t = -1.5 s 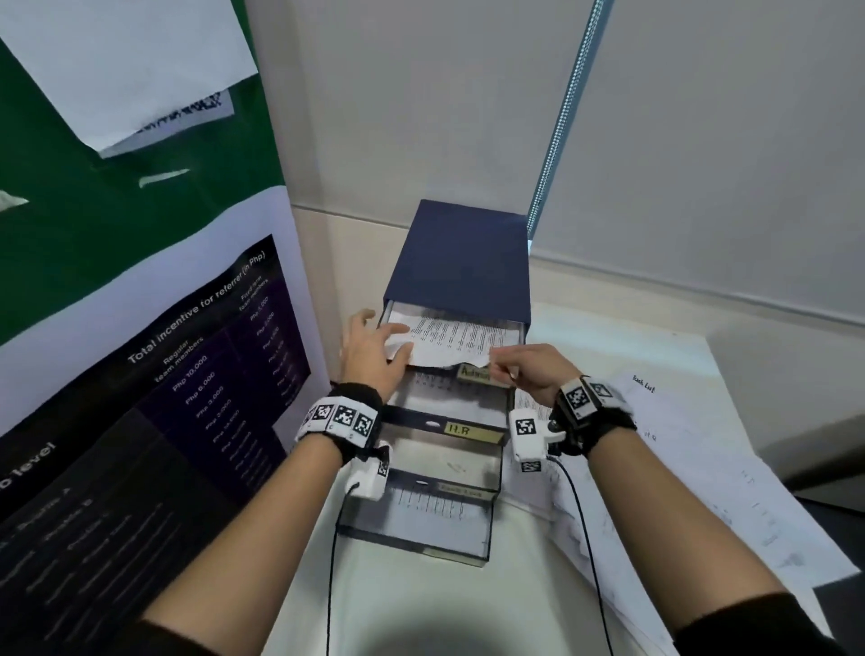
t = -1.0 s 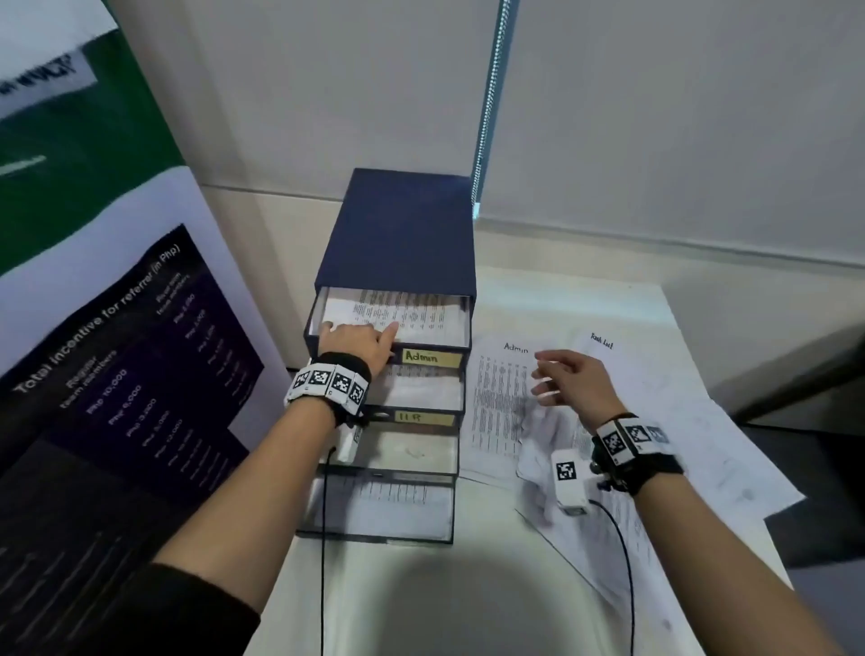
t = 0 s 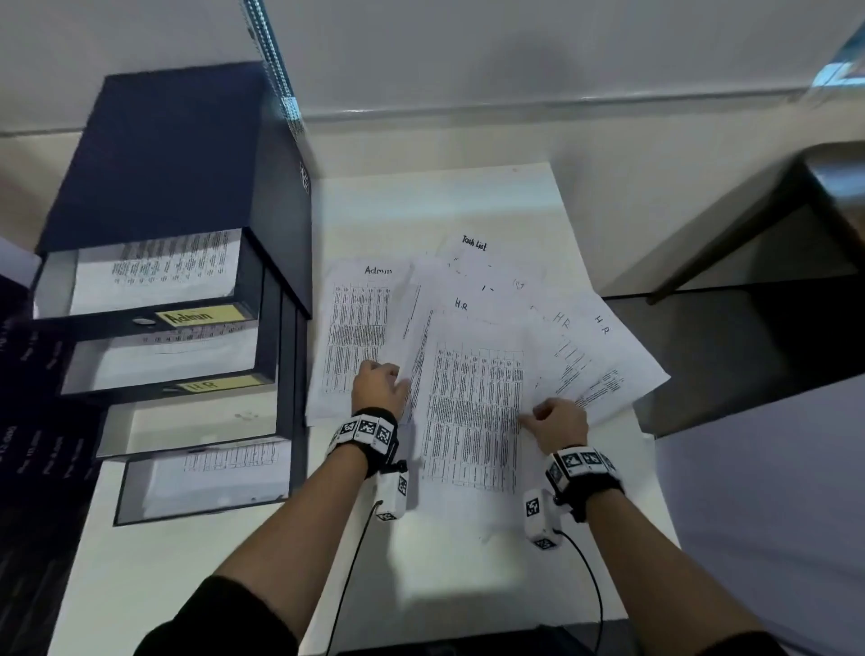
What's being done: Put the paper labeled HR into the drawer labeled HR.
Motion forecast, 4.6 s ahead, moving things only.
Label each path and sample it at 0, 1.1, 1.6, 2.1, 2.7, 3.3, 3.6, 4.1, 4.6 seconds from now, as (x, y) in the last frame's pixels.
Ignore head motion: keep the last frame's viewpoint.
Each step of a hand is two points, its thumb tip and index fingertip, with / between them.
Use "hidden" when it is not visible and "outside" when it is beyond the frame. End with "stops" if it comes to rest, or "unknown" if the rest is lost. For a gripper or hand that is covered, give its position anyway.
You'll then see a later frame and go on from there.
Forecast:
printed HR papers: (470, 410) (457, 324) (462, 360) (283, 316) (146, 460) (170, 365) (185, 346) (171, 353) (171, 353)
printed HR papers: hidden hidden hidden hidden (442, 373) (442, 373) (442, 373) (442, 372) (437, 403)
left hand: (406, 380)/(398, 378) (391, 321)/(376, 308) (427, 365)/(409, 361) (193, 355)/(191, 322) outside (54, 384)/(49, 368) (138, 375)/(159, 393) (233, 341)/(246, 338) (390, 409)/(377, 382)
right hand: (519, 415)/(533, 420) (548, 334)/(519, 349) (515, 345)/(515, 329) (337, 299)/(343, 260) (169, 450)/(182, 385) (189, 395)/(184, 381) (189, 365)/(199, 353) (447, 415)/(477, 395) (472, 409)/(514, 390)

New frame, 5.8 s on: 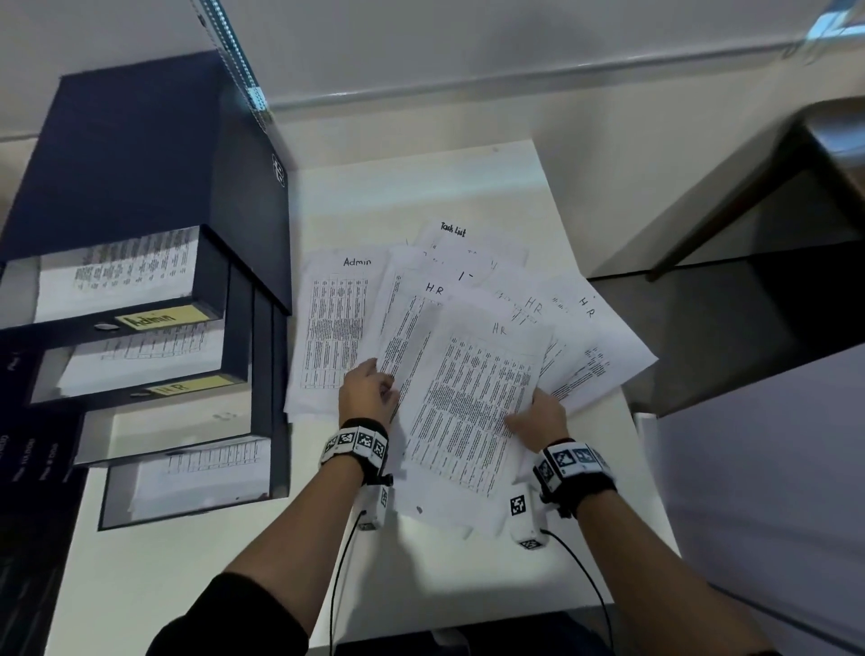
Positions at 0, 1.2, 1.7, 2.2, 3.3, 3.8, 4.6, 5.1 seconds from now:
printed HR papers: (466, 413) (439, 417) (426, 402) (434, 324) (149, 417) (35, 436) (55, 387) (88, 382)
left hand: (392, 396)/(390, 391) (358, 374)/(350, 351) (387, 364)/(357, 378) (369, 329)/(368, 328) (78, 369)/(40, 333) outside (18, 399)/(18, 379) (31, 420)/(49, 386)
right hand: (509, 419)/(515, 404) (467, 413)/(476, 409) (457, 406)/(463, 399) (456, 324)/(490, 313) (205, 353)/(178, 252) (164, 405)/(169, 378) (136, 400)/(138, 385) (174, 379)/(159, 359)

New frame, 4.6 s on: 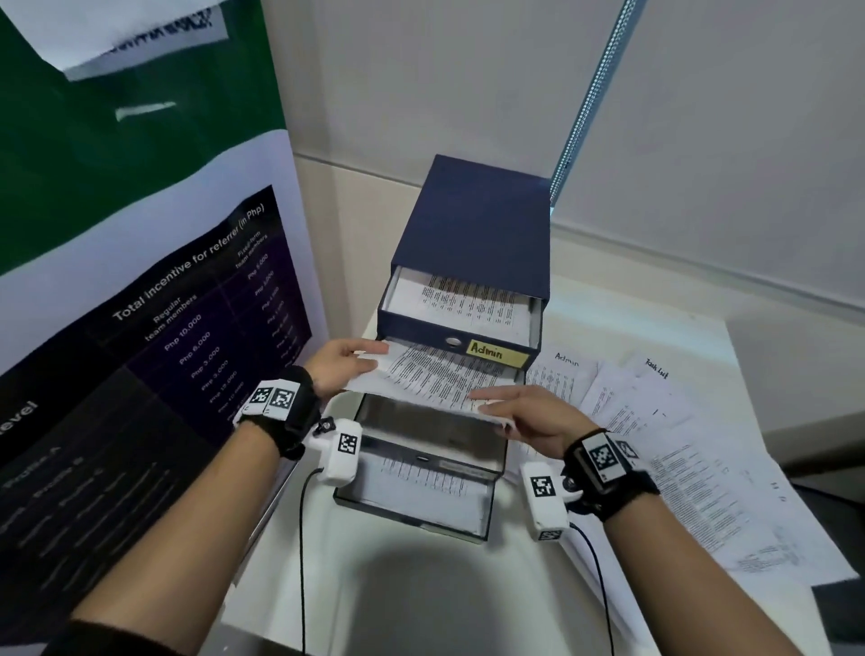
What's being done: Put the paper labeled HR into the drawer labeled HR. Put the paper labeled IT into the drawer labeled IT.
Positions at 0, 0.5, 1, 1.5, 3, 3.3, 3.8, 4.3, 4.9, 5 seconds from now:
printed HR papers: (435, 376) (439, 380) (442, 369) (462, 374) (458, 373) (458, 373) (458, 373) hidden hidden hidden
printed HR papers: (703, 494) (703, 494) (703, 494) (703, 494) (714, 520) (685, 535) (664, 474) (483, 448) (438, 393) (439, 385)
left hand: (376, 367)/(390, 355) (377, 388)/(388, 366) (397, 351)/(399, 340) (469, 373)/(447, 388) (598, 488)/(591, 468) (655, 500)/(611, 468) (644, 444)/(615, 411) (453, 397)/(471, 384) (406, 385)/(395, 372) (397, 372)/(395, 359)
right hand: (481, 412)/(472, 399) (486, 405)/(477, 383) (488, 390)/(483, 385) (547, 396)/(539, 384) (758, 542)/(765, 549) (730, 560)/(740, 570) (730, 484)/(729, 484) (579, 468)/(553, 434) (494, 446)/(482, 430) (496, 449)/(483, 431)

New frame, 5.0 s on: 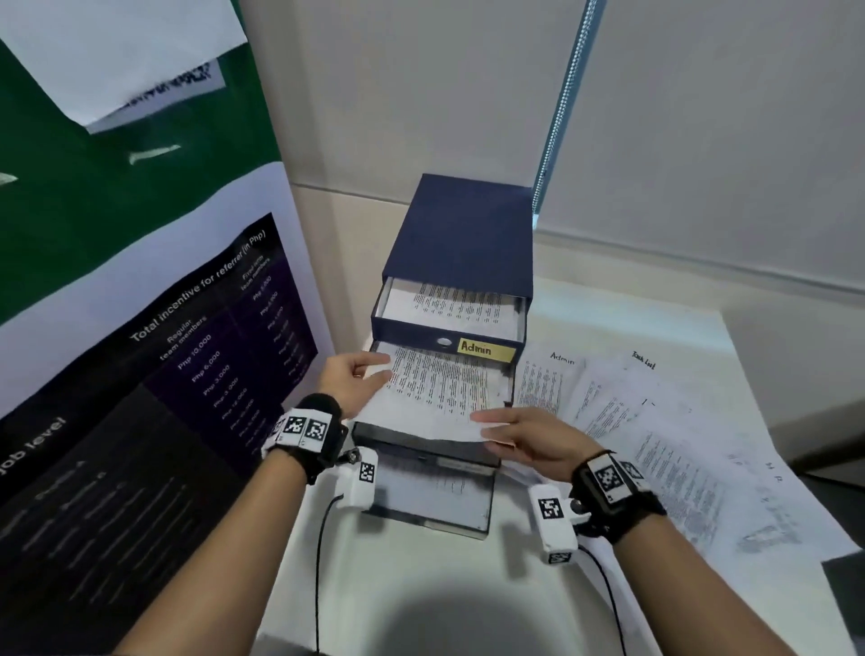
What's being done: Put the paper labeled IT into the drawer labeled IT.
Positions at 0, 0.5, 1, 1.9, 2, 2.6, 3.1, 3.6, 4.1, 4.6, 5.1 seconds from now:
printed HR papers: (435, 387) (429, 368) (418, 369) stops
printed IT papers: (676, 487) (676, 487) (677, 488) (669, 494) (700, 498) (663, 486) (669, 438) (615, 399) (462, 500) (414, 587) (413, 541)
left hand: (390, 372)/(388, 361) (453, 380)/(441, 395) (504, 374)/(505, 374) (582, 478)/(572, 458) (591, 481)/(578, 463) (631, 459)/(605, 442) (654, 436)/(646, 410) (603, 388)/(577, 370) (445, 437)/(442, 418) (382, 537)/(376, 531) (376, 516)/(366, 501)
right hand: (486, 438)/(474, 424) (474, 382)/(468, 374) (632, 521)/(648, 507) (719, 526)/(730, 538) (740, 532)/(759, 550) (710, 522)/(715, 509) (714, 475)/(714, 462) (671, 416)/(669, 414) (522, 490)/(503, 460) (456, 575)/(445, 567) (462, 514)/(457, 502)

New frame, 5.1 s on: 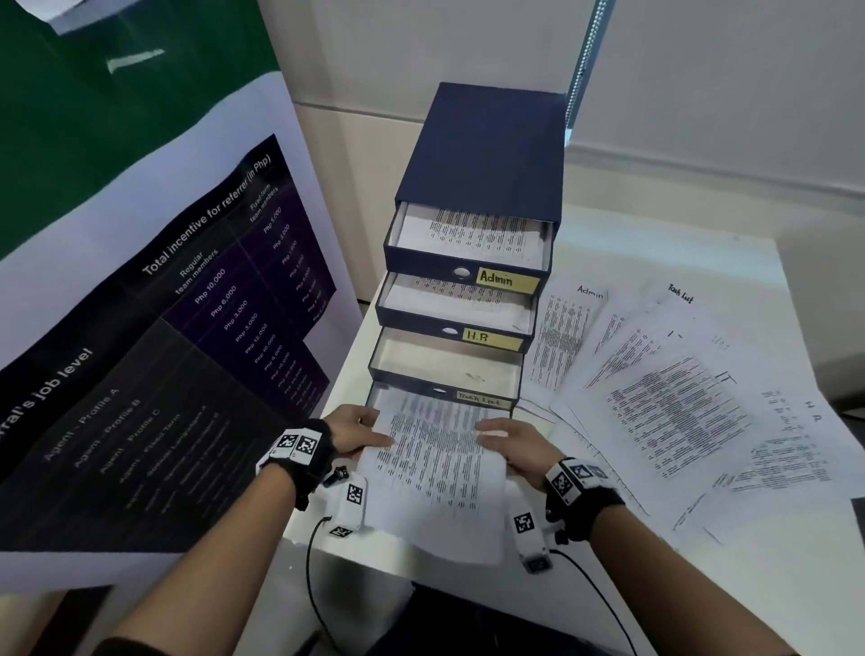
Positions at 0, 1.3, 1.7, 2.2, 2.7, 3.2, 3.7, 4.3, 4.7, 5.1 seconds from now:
printed IT papers: (432, 467) (384, 422) (384, 422) (384, 422) (384, 422) hidden hidden hidden hidden hidden
printed IT papers: (673, 417) (666, 408) (656, 440) (706, 431) (761, 368) (573, 458) (443, 472) (432, 422) (451, 423) (490, 416)
printed IT papers: hidden hidden hidden hidden hidden (630, 374) (630, 374) (630, 374) (630, 374) (623, 394)
left hand: (394, 444)/(385, 430) (553, 425)/(541, 433) (592, 401)/(584, 391) (655, 422)/(609, 381) (672, 362)/(649, 374) (504, 386)/(492, 344) (396, 455)/(381, 421) (385, 430)/(389, 419) (415, 417)/(400, 404) (491, 421)/(486, 424)
right hand: (478, 443)/(474, 433) (636, 461)/(640, 445) (678, 471)/(716, 459) (723, 454)/(733, 461) (762, 397)/(764, 409) (611, 450)/(586, 418) (484, 457)/(473, 436) (480, 449)/(473, 433) (524, 433)/(519, 432) (573, 450)/(581, 437)

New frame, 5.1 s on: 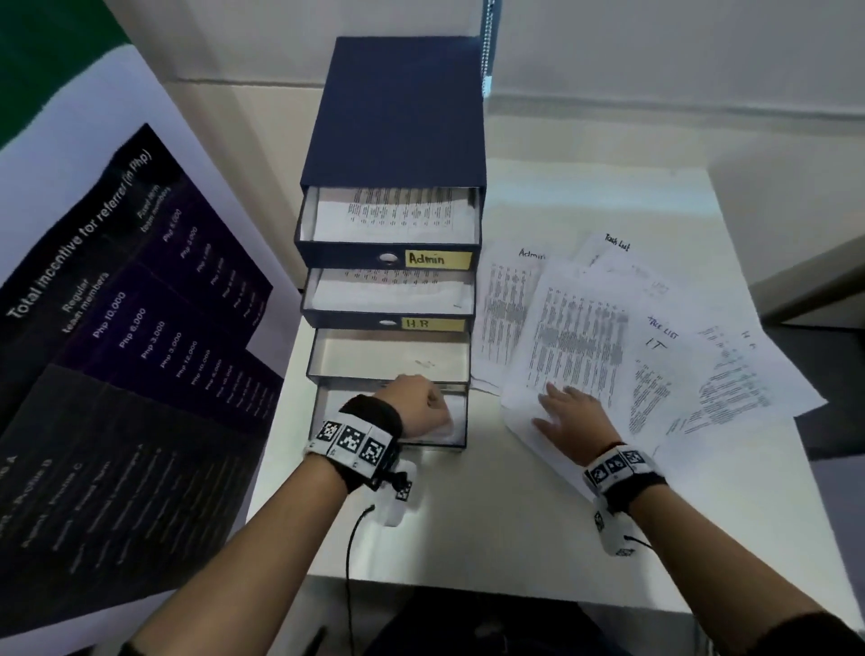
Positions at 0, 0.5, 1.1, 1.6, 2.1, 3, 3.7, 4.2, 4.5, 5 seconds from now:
printed IT papers: (578, 352) (560, 376) (652, 403) (634, 405) (634, 388) (645, 304) (530, 380) (399, 526) (391, 451) (406, 412)
left hand: (444, 412)/(441, 414) (525, 370)/(516, 363) (581, 393)/(561, 363) (626, 381)/(584, 360) (604, 393)/(604, 352) (631, 316)/(612, 298) (499, 349)/(492, 306) (339, 466)/(351, 445) (327, 444)/(338, 424) (338, 411)/(353, 407)
right hand: (534, 420)/(542, 404) (593, 397)/(627, 382) (697, 436)/(711, 438) (650, 434)/(667, 448) (683, 398)/(712, 406) (737, 327)/(740, 314) (605, 350)/(636, 278) (446, 500)/(420, 473) (445, 436)/(436, 427) (445, 435)/(435, 427)

